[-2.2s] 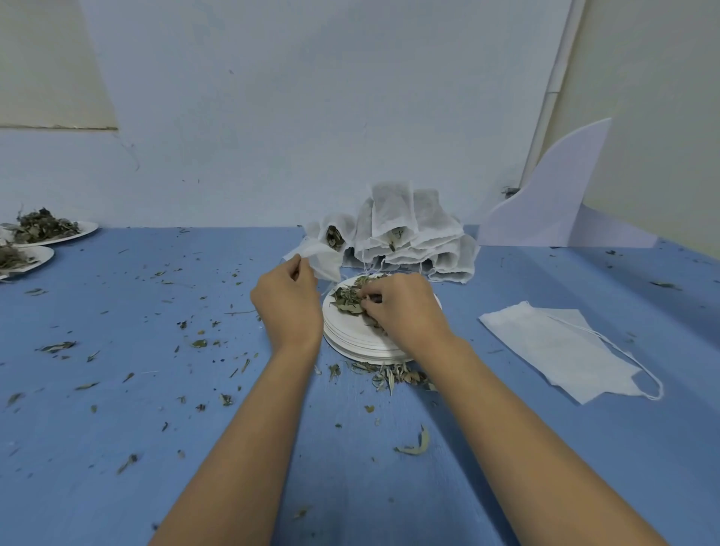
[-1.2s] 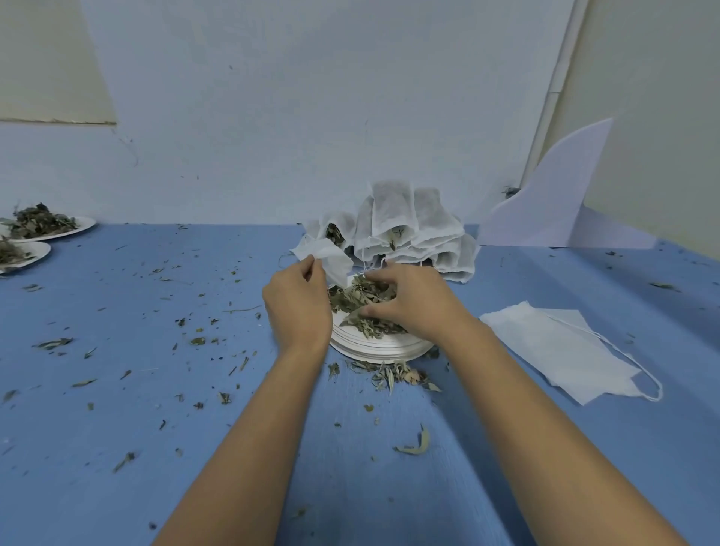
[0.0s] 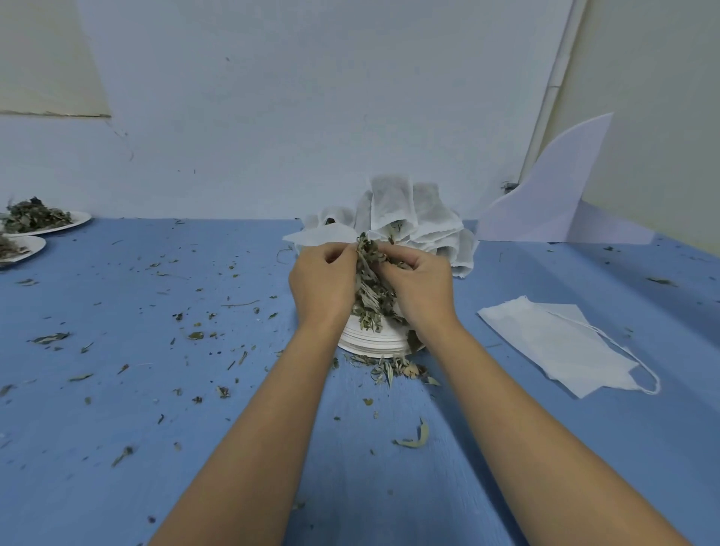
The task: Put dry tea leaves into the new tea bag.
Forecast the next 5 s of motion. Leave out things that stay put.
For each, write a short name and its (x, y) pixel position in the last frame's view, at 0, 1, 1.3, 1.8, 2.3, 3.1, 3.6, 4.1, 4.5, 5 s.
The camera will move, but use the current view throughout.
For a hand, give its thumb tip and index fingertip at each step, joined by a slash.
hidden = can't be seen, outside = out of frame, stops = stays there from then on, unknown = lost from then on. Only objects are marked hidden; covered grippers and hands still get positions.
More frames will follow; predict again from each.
white fabric tea bag: (321, 236) (311, 238) (328, 228) (332, 234) (332, 227) (346, 217) (330, 225) (347, 223) (355, 224) (374, 218)
bunch of dry tea leaves: (371, 281) (367, 282) (366, 280) (371, 288) (369, 283) (375, 289) (372, 297) (378, 288) (382, 293) (374, 287)
left hand: (349, 240)/(363, 244) (363, 254)/(350, 252) (358, 261)/(353, 257) (375, 242)/(363, 259) (355, 259)/(340, 258) (371, 255)/(371, 233) (379, 255)/(356, 234) (379, 253)/(367, 235) (381, 259)/(376, 240) (343, 253)/(349, 241)
right hand: (375, 265)/(366, 246) (380, 259)/(359, 241) (378, 265)/(360, 245) (387, 265)/(364, 246) (371, 259)/(371, 240) (377, 251)/(375, 238) (366, 271)/(365, 227) (390, 245)/(384, 228) (385, 246)/(380, 242) (376, 241)/(374, 245)

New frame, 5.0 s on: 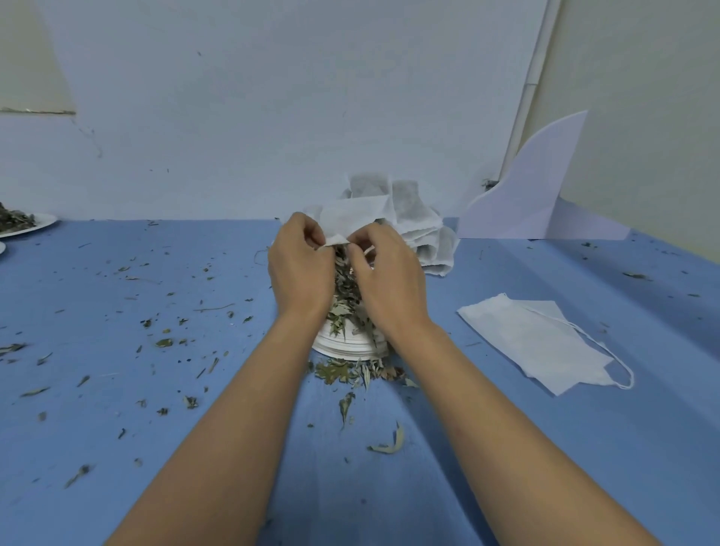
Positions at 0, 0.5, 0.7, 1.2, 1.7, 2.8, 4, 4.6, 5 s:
white fabric tea bag: (349, 217) (361, 225) (354, 227) (340, 237) (354, 220) (357, 228) (314, 233) (293, 239) (282, 242)
bunch of dry tea leaves: (347, 288) (359, 289) (359, 295) (358, 303) (358, 303) (358, 303) (340, 296) (335, 295) (318, 286)
left hand: (319, 253)/(323, 241) (366, 276)/(352, 244) (367, 266)/(346, 251) (330, 249)/(322, 250) (362, 263)/(353, 242) (361, 259)/(344, 249) (296, 230)/(306, 214) (271, 239)/(286, 226) (263, 238)/(276, 229)
right hand: (351, 241)/(350, 244) (372, 240)/(368, 240) (367, 240)/(362, 240) (349, 251)/(345, 253) (377, 234)/(371, 234) (370, 241)/(362, 243) (345, 314)/(365, 309) (341, 251)/(355, 249) (293, 297)/(313, 271)

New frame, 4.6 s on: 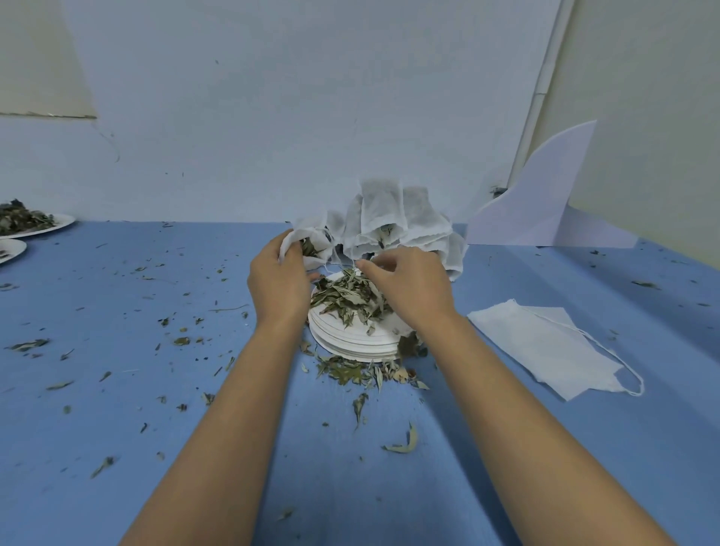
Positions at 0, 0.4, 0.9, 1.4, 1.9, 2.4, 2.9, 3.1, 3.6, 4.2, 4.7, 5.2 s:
white fabric tea bag: (308, 242) (298, 245) (303, 241) (314, 244) (313, 244) (314, 246) (307, 244) (307, 243) (311, 245) (297, 233) (322, 233) (328, 247)
bunch of dry tea leaves: (350, 297) (332, 289) (361, 302) (371, 294) (371, 294) (371, 294) (371, 294) (368, 301) (370, 300) (350, 293) (383, 247) (377, 264)
left hand: (287, 242)/(302, 230) (279, 241)/(292, 232) (283, 241)/(302, 230) (293, 239)/(309, 228) (294, 243)/(313, 235) (296, 244)/(318, 242) (288, 243)/(310, 239) (287, 239)/(306, 236) (290, 246)/(309, 237) (288, 237)/(268, 226) (320, 239)/(317, 242) (332, 240)/(336, 249)
right hand: (355, 255)/(368, 253) (306, 299)/(325, 274) (333, 278)/(355, 251) (378, 362)/(416, 340) (340, 394)/(374, 367) (326, 390)/(311, 351) (334, 368)/(332, 362) (373, 281)/(365, 279) (353, 261)/(359, 250) (352, 297)/(350, 290) (380, 241)/(381, 232) (370, 257)/(368, 248)

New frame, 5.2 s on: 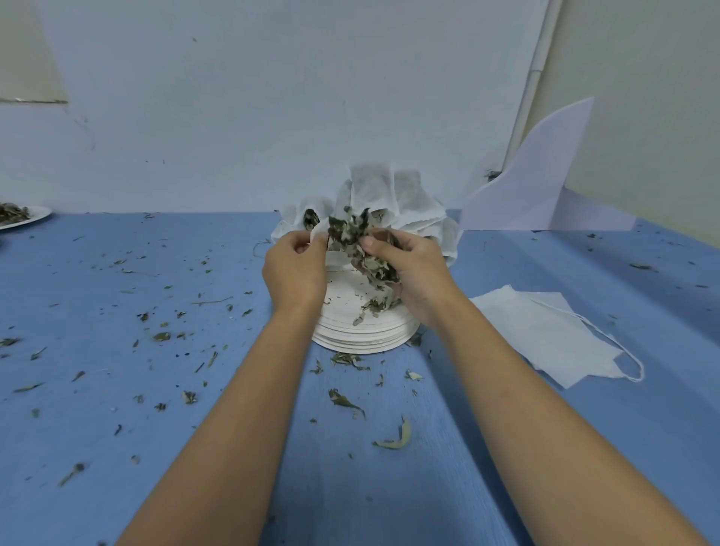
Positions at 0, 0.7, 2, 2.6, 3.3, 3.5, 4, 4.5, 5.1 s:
white fabric tea bag: (315, 234) (308, 232) (306, 226) (315, 221) (335, 223) (343, 222) (340, 228) (327, 229) (348, 227)
bunch of dry tea leaves: (366, 250) (368, 261) (363, 272) (364, 266) (355, 269) (358, 262) (365, 266) (341, 269) (364, 290)
left hand: (318, 227)/(324, 236) (345, 259)/(358, 245) (348, 268)/(347, 250) (363, 256)/(354, 249) (329, 252)/(326, 245) (349, 253)/(347, 246) (361, 262)/(346, 256) (317, 250)/(312, 243) (369, 253)/(353, 249)
right hand: (358, 243)/(356, 234) (367, 260)/(357, 259) (364, 219)/(337, 248) (370, 252)/(362, 236) (356, 251)/(358, 254) (368, 251)/(367, 250) (377, 251)/(367, 246) (340, 257)/(341, 258) (374, 249)/(366, 248)

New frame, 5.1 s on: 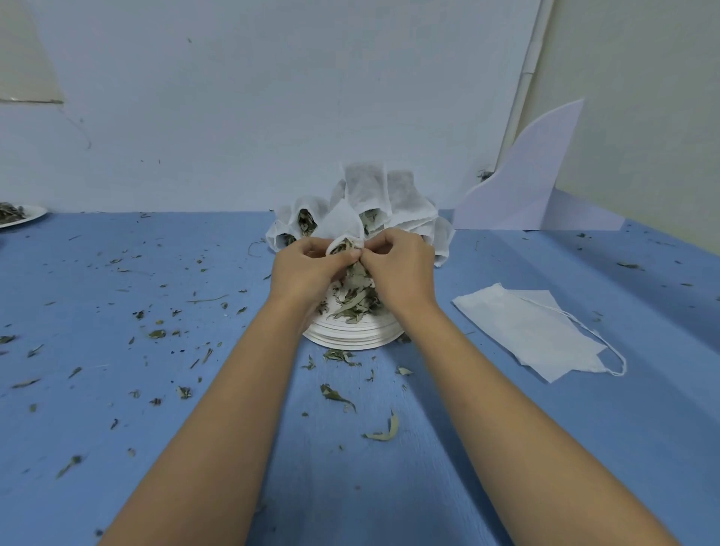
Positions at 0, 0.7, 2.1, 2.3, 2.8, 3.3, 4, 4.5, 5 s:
white fabric tea bag: (341, 226) (346, 227) (324, 226) (345, 231) (327, 229) (318, 237) (293, 244) (293, 246) (303, 243)
bunch of dry tea leaves: (354, 287) (356, 302) (356, 302) (356, 302) (356, 302) (356, 302) (344, 291) (329, 277) (341, 282)
left hand: (361, 252)/(345, 248) (338, 243)/(336, 243) (314, 236)/(307, 232) (341, 251)/(339, 232) (348, 248)/(326, 241) (306, 253)/(303, 242) (279, 229)/(274, 249) (275, 236)/(276, 251) (282, 231)/(279, 246)
right hand: (366, 248)/(358, 247) (359, 247)/(355, 249) (332, 244)/(339, 244) (356, 238)/(359, 240) (352, 245)/(357, 248) (330, 260)/(338, 263) (315, 307)/(348, 256) (305, 279)/(313, 250) (320, 286)/(318, 267)

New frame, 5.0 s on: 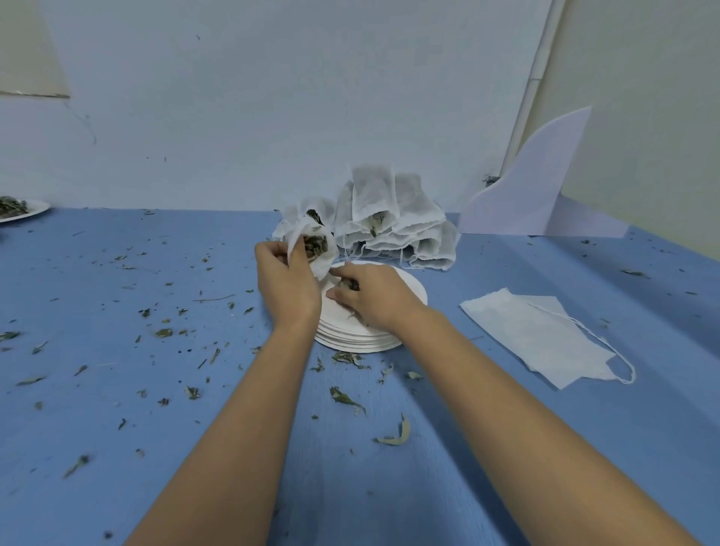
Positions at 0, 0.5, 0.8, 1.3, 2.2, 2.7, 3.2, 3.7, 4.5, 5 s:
white fabric tea bag: (313, 244) (310, 243) (317, 238) (341, 245) (320, 240) (314, 241) (313, 239) (328, 243) (361, 263) (372, 275)
bunch of dry tea leaves: (350, 284) (360, 289) (360, 291) (361, 284) (344, 281) (355, 278) (367, 275) (380, 273) (379, 278) (372, 265)
left hand: (292, 232)/(288, 246) (285, 234)/(288, 246) (297, 233)/(303, 247) (317, 242)/(322, 240) (306, 247)/(330, 257) (309, 252)/(325, 259) (306, 250)/(320, 256) (316, 240)/(302, 241) (363, 240)/(361, 243) (376, 269)/(372, 249)
right hand: (329, 287)/(326, 269) (353, 322)/(356, 264) (366, 317)/(372, 267) (347, 305)/(365, 301) (340, 298)/(361, 254) (334, 282)/(331, 282) (338, 286)/(337, 288) (362, 255)/(362, 244) (361, 259)/(361, 248) (371, 251)/(360, 245)

